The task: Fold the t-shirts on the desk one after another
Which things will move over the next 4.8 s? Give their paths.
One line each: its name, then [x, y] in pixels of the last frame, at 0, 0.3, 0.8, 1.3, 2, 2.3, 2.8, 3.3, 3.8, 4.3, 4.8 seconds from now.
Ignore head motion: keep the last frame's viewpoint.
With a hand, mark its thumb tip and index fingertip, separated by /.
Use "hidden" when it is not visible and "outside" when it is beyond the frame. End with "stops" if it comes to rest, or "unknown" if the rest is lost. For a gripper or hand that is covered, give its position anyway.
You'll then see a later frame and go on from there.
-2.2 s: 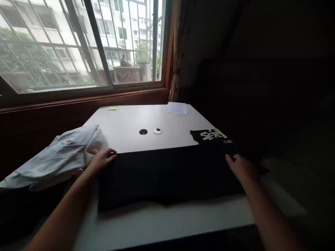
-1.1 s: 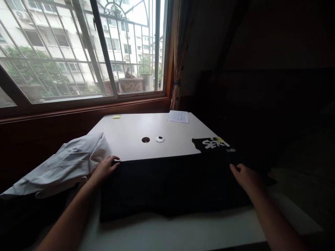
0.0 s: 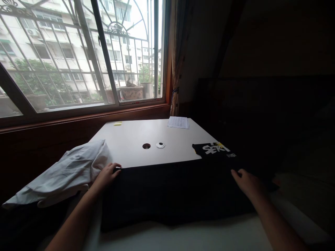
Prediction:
plain black t-shirt: [175, 192] [175, 193] [175, 192] [176, 193] [176, 193] [176, 192] [177, 192] [173, 192] [145, 192] [150, 191] [161, 189]
left hand: [121, 170]/[122, 168] [121, 170]/[121, 168] [121, 170]/[122, 167] [121, 170]/[121, 167] [121, 170]/[122, 167] [121, 170]/[122, 168] [120, 170]/[121, 167] [120, 170]/[121, 167] [120, 170]/[121, 167] [125, 173]/[126, 168] [130, 171]/[132, 170]
right hand: [232, 171]/[237, 175] [233, 170]/[236, 176] [234, 171]/[236, 177] [234, 170]/[236, 177] [234, 171]/[236, 178] [233, 170]/[236, 178] [240, 180]/[245, 180] [233, 167]/[236, 166] [123, 223]/[121, 200] [175, 188]/[167, 180] [178, 187]/[171, 184]

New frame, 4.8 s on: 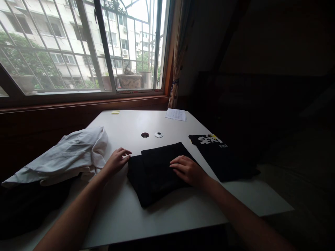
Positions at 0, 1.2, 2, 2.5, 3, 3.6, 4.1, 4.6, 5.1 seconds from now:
plain black t-shirt: [160, 172] [158, 175] [156, 176] [154, 176] [153, 176] [150, 179] [154, 180] [151, 180] [149, 178]
left hand: [131, 156]/[132, 156] [131, 159]/[134, 153] [131, 155]/[131, 148] [128, 154]/[128, 147] unknown
right hand: [176, 171]/[169, 167] [152, 175]/[150, 175] [139, 185]/[137, 183] [133, 197]/[132, 195] [125, 209]/[129, 206] [160, 179]/[155, 164] [170, 168]/[168, 156] [155, 159]/[157, 149] [161, 165]/[160, 153]

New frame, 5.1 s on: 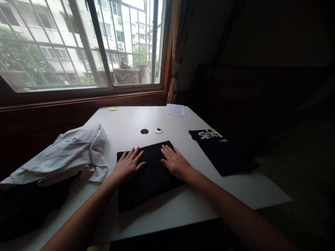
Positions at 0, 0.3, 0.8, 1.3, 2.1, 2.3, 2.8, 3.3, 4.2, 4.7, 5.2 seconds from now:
plain black t-shirt: [150, 174] [151, 173] [153, 174] [171, 165] [167, 183] [166, 184] [169, 178] [170, 179] [169, 191] [202, 172] [228, 145]
left hand: [144, 164]/[143, 152] [141, 163]/[142, 152] [136, 159]/[135, 150] [146, 174]/[150, 168] [149, 167]/[155, 158] [146, 169]/[150, 156] [146, 168]/[147, 155] [145, 165]/[147, 158] [139, 159]/[139, 153] stops
right hand: [162, 161]/[161, 150] [141, 201]/[140, 176] [174, 190]/[165, 180] [189, 160]/[188, 154] [174, 159]/[173, 149] [159, 165]/[156, 153] [172, 150]/[171, 143] [178, 153]/[179, 147] [177, 166]/[174, 160] [202, 148]/[200, 137] [230, 125]/[228, 116]

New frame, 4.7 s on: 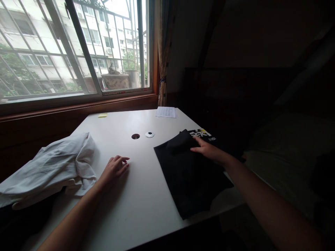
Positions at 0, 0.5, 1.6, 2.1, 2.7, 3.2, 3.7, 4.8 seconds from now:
plain black t-shirt: [191, 173] [214, 145] [215, 149] [214, 150] [214, 152] [213, 152] [213, 151] [213, 149]
right hand: [190, 149]/[188, 139] [214, 125]/[211, 117] [221, 133]/[215, 130] [225, 139]/[220, 131] [234, 152]/[234, 149] [195, 134]/[199, 135] [187, 132]/[187, 133] [211, 169]/[206, 155]

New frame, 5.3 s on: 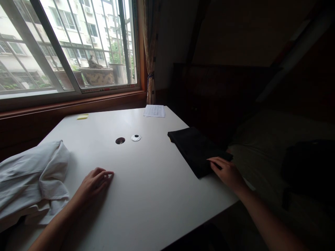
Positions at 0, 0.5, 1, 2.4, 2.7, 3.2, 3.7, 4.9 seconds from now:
right hand: [212, 163]/[206, 161] [205, 176]/[201, 170] [204, 174]/[200, 170] [175, 143]/[175, 136] [173, 142]/[172, 136] [187, 131]/[188, 129] [170, 141]/[169, 134] [191, 160]/[189, 149]

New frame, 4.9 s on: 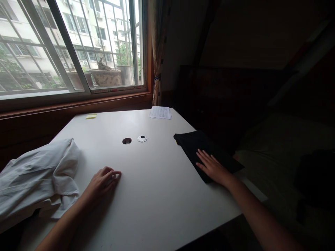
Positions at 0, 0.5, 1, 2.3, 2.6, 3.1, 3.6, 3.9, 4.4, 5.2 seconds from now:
white t-shirt: [38, 180] [38, 180] [20, 189] [141, 178] [156, 176] [150, 175] [138, 201] [138, 210] [138, 203] [142, 207]
left hand: [116, 179]/[121, 174] [107, 174]/[112, 167] [37, 176]/[32, 173] [137, 202]/[145, 187] [119, 184]/[124, 171] [108, 172]/[112, 167] [110, 168]/[110, 165] [114, 172]/[114, 161] [109, 169]/[108, 161] [117, 184]/[120, 169]
right hand: [198, 164]/[196, 153] [164, 187]/[157, 171] [164, 185]/[157, 175] [180, 168]/[176, 161] [198, 161]/[193, 154] [171, 179]/[165, 170] [141, 218]/[136, 221] [130, 171]/[126, 165] [140, 153]/[143, 147] [161, 153]/[164, 150]

